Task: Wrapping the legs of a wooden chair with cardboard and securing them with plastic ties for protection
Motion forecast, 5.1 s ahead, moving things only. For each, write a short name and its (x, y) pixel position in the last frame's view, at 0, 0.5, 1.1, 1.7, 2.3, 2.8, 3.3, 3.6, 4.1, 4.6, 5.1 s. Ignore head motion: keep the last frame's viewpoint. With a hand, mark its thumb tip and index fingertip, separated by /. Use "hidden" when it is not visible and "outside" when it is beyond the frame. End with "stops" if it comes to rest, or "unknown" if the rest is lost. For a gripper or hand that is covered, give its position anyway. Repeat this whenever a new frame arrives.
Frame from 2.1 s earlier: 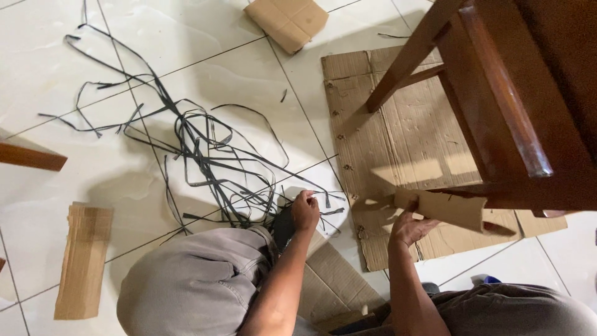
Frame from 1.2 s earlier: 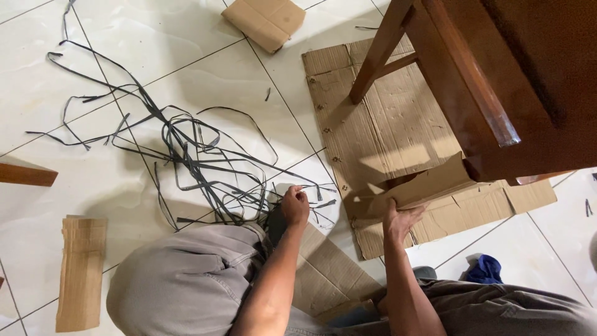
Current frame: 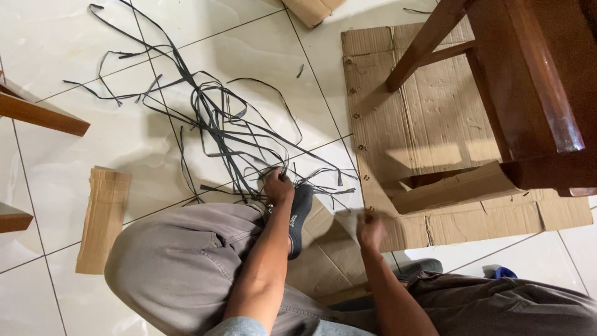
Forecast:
small bunch of black plastic ties: (315, 183) (315, 184) (330, 152) (343, 145) stops
black plastic tie: hidden hidden hidden hidden hidden (337, 174) (374, 173) (386, 179) (346, 228) (325, 239) (338, 259)
left hand: (285, 175)/(280, 166) (311, 186)/(310, 170) (323, 147)/(322, 145) (321, 161)/(318, 159) (321, 188)/(323, 191) (338, 164)/(334, 167) (379, 165)/(374, 156) (360, 132)/(355, 130) (322, 119)/(320, 121) (314, 140)/(313, 139) (310, 157)/(309, 151)
right hand: (357, 210)/(366, 214) (354, 212)/(360, 211) (363, 212)/(365, 211) (362, 214)/(364, 212) (364, 215)/(364, 213) (365, 212)/(365, 211) (382, 180)/(375, 177) (396, 187)/(389, 189) (350, 220)/(349, 225) (341, 254)/(345, 253) (335, 221)/(334, 230)

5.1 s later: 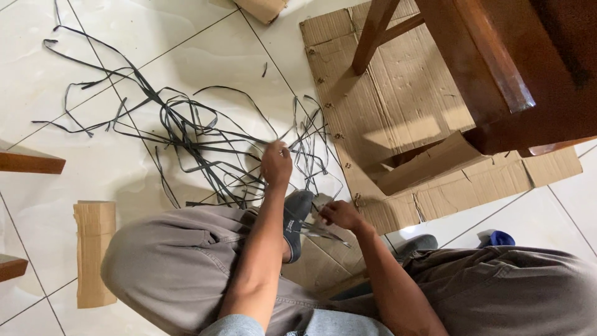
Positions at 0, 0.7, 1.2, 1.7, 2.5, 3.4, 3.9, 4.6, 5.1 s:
folded cardboard strip: (430, 163) (430, 163) (430, 163) (430, 163) (431, 148) (427, 146) (428, 145) (422, 149) (430, 149)
black plastic tie: hidden (299, 135) (360, 169) (361, 187) (424, 172) (451, 159) (436, 154) (416, 121) (424, 121)
left hand: (285, 151)/(284, 145) (303, 137)/(298, 131) (347, 189)/(344, 184) (362, 168)/(363, 156) (454, 165)/(429, 122) (446, 160)/(442, 135) (431, 165)/(432, 138) (408, 159)/(416, 119) (429, 121)/(432, 111)
right hand: (321, 209)/(322, 218) (335, 199)/(335, 199) (360, 165)/(352, 163) (363, 191)/(360, 191) (415, 166)/(438, 154) (469, 167)/(472, 153) (439, 159)/(456, 138) (419, 154)/(429, 144) (421, 150)/(434, 141)

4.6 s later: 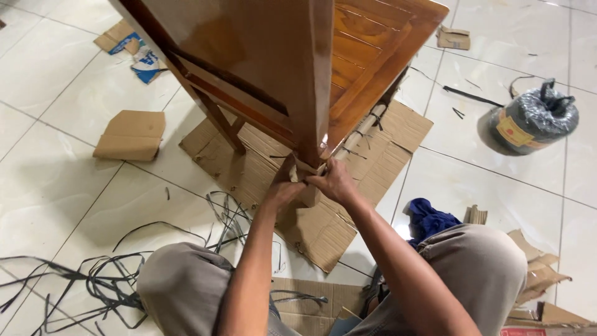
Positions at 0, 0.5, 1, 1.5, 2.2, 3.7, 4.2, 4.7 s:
black plastic tie: (291, 159) (293, 157) (303, 168) (304, 171) (299, 175) (302, 178) stops
left hand: (307, 187)/(295, 155) (295, 155)/(295, 147) (295, 160)/(296, 158) (300, 163)/(303, 171) (298, 174)/(299, 175) (302, 180)/(303, 185) (305, 181)/(306, 185) (305, 180)/(307, 183)
right hand: (306, 181)/(310, 169) (306, 178)/(311, 166) (304, 176)/(310, 164) (306, 176)/(323, 151) (308, 176)/(317, 161) (307, 175)/(320, 160) (311, 176)/(316, 167) (311, 177)/(320, 161)

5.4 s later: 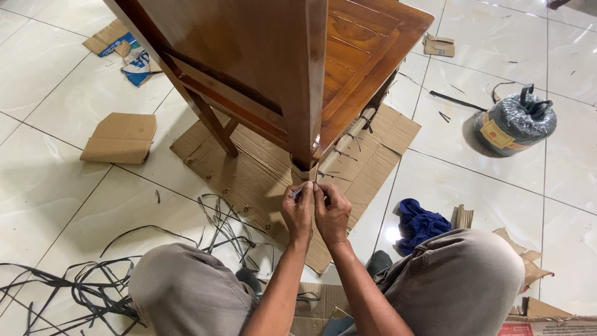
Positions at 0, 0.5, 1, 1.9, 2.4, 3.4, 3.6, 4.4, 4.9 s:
left hand: (312, 184)/(312, 187) (316, 180)/(312, 183) (316, 182)/(314, 185) (317, 189)/(315, 186) (310, 195)/(312, 189) (304, 193)/(305, 191) (301, 191)/(303, 191) (302, 186)/(302, 187) (292, 181)/(300, 184)

